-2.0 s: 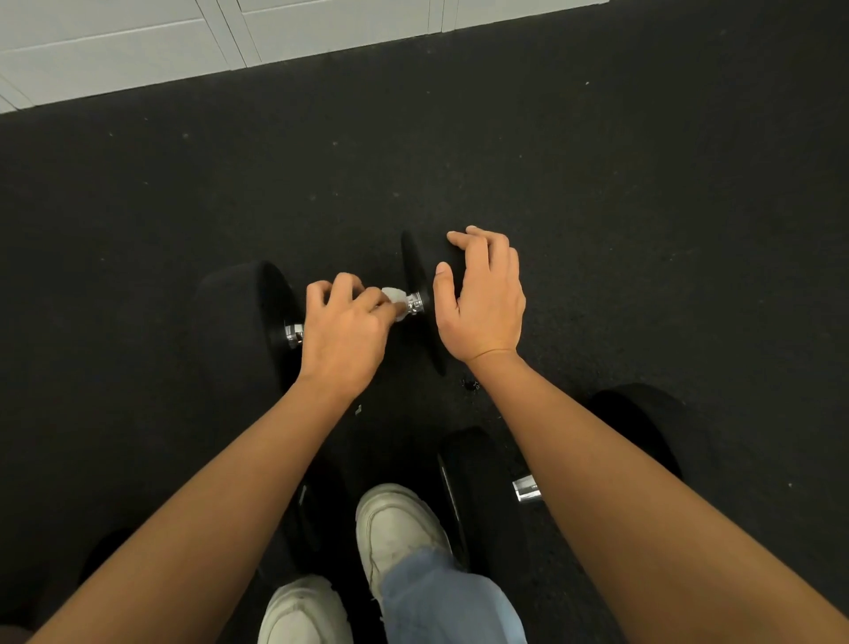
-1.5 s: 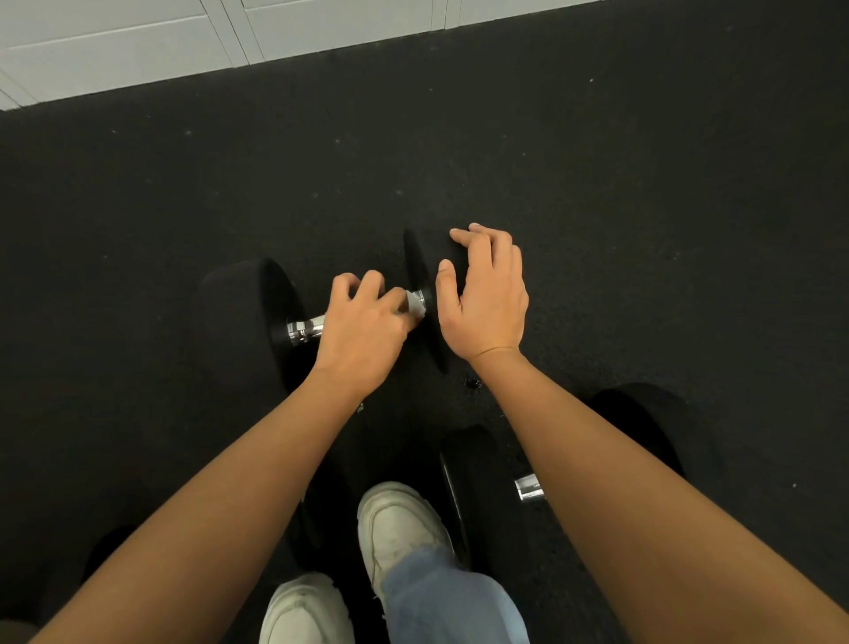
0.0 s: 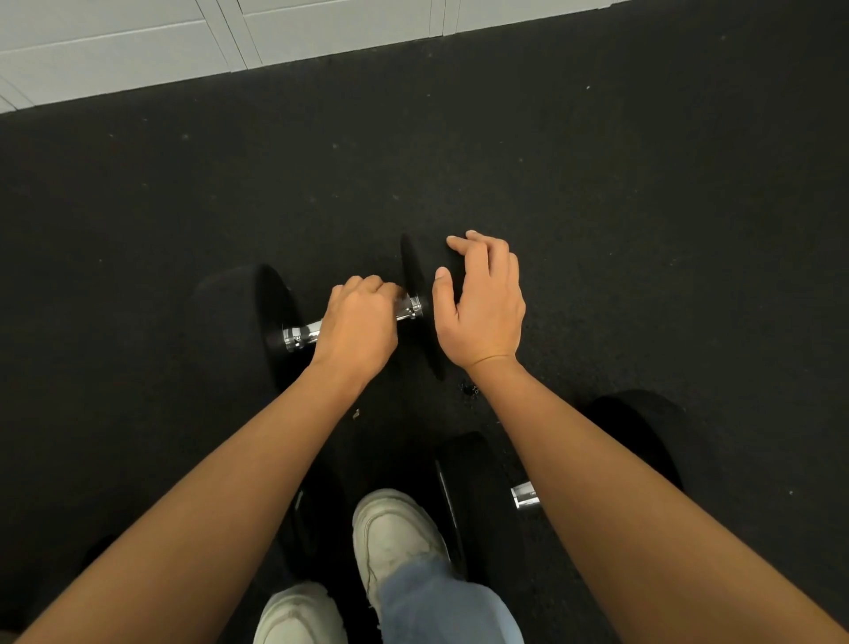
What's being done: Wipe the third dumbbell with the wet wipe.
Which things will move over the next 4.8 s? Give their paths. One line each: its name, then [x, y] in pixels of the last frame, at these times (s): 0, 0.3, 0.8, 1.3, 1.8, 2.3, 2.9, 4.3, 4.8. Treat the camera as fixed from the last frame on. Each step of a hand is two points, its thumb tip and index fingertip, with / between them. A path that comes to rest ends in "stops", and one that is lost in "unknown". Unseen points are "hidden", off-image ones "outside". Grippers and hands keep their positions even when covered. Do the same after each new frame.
white wet wipe: [399, 300] [393, 303] [366, 305] [352, 300] hidden hidden hidden [312, 334] [312, 331]
left hand: [395, 304]/[400, 276] [384, 315]/[399, 285] [361, 305]/[368, 283] [331, 294]/[332, 277] [268, 320]/[265, 269] [265, 321]/[250, 270] [266, 324]/[253, 280] [267, 321]/[244, 274] [252, 317]/[233, 278]
right hand: [442, 266]/[451, 241] [442, 267]/[451, 241] [440, 269]/[444, 245] [330, 316]/[338, 275] [398, 318]/[386, 301] [392, 318]/[384, 308] [389, 316]/[381, 301] [325, 339]/[296, 306] [322, 336]/[299, 310]

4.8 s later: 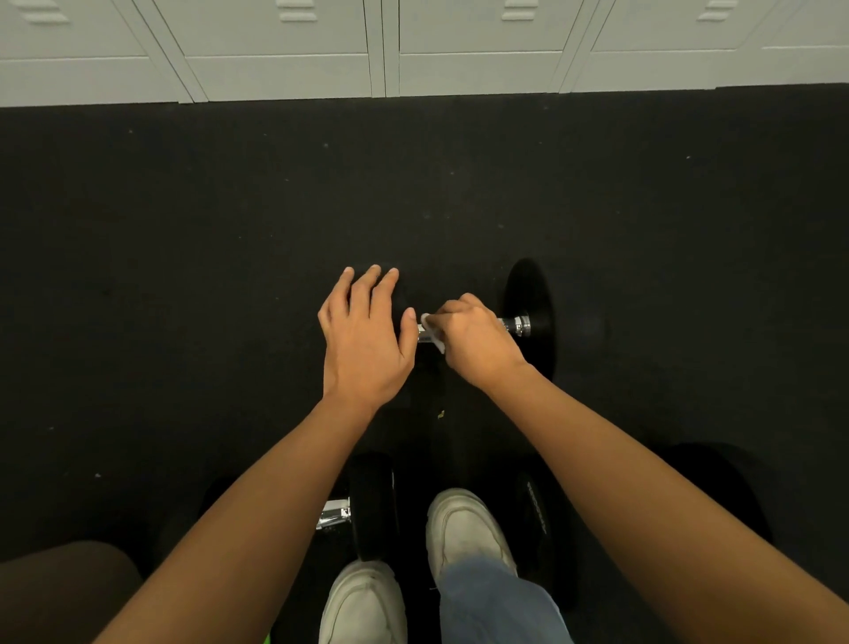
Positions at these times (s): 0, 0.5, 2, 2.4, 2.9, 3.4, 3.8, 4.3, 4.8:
white wet wipe: [432, 331] [429, 324] [429, 326] [429, 322] [469, 318] hidden hidden hidden hidden
right hand: [442, 336]/[423, 310] [437, 341]/[420, 316] [440, 338]/[420, 306] [441, 329]/[426, 308] [480, 329]/[470, 317] [481, 329]/[476, 314] [489, 331]/[481, 317] [502, 344]/[492, 308] [505, 340]/[490, 308]

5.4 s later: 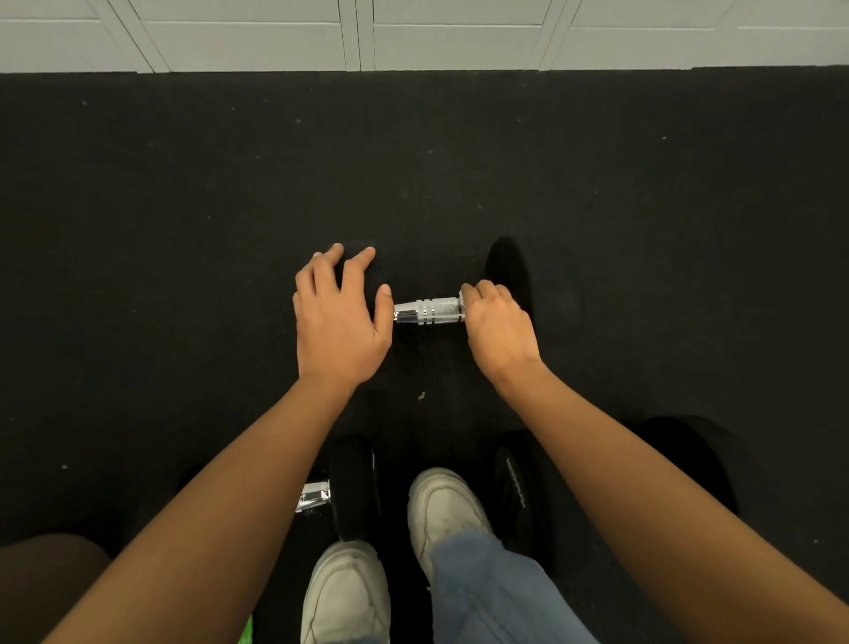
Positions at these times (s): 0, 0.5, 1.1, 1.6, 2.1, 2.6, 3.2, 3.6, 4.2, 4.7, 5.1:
white wet wipe: [463, 300] [400, 304] [408, 299] [408, 299] [407, 302] [437, 283] [444, 287] [447, 289] [493, 294] [486, 304] [493, 298]
left hand: [381, 286]/[361, 250] [381, 287]/[361, 250] [383, 286]/[361, 251] [385, 286]/[361, 251] [385, 286]/[363, 249] [442, 306]/[436, 247] [422, 312]/[419, 300] [442, 316]/[446, 294] [482, 324]/[504, 289] [476, 328]/[500, 299] [493, 322]/[502, 294]
right hand: [479, 318]/[467, 287] [409, 320]/[389, 293] [421, 323]/[397, 300] [416, 323]/[393, 298] [417, 319]/[398, 298] [441, 272]/[443, 255] [521, 267]/[523, 234] [522, 271]/[533, 238] stops

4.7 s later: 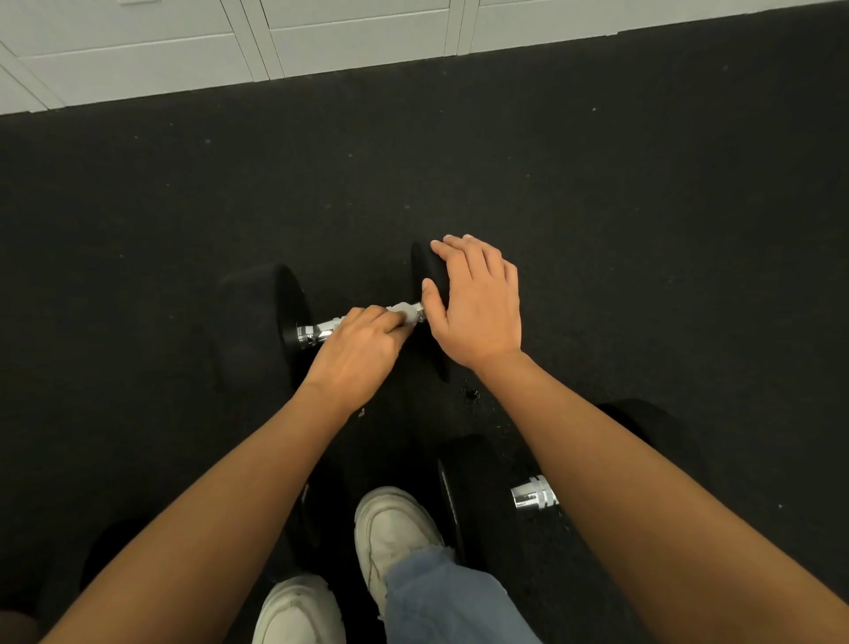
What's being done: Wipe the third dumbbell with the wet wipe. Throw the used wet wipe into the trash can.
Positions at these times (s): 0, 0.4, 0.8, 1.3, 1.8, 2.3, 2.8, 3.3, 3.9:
white wet wipe: [403, 313] [408, 306] [405, 300] [399, 303] [368, 295] outside hidden outside outside
left hand: [395, 340]/[418, 306] [411, 332]/[420, 300] [402, 323]/[413, 295] [389, 328]/[411, 293] [369, 307]/[373, 272] outside/[21, 314] unknown
right hand: [428, 278]/[439, 241] [429, 280]/[442, 243] [428, 279]/[440, 242] [429, 279]/[441, 243] [393, 289]/[399, 243] outside/[58, 321] unknown

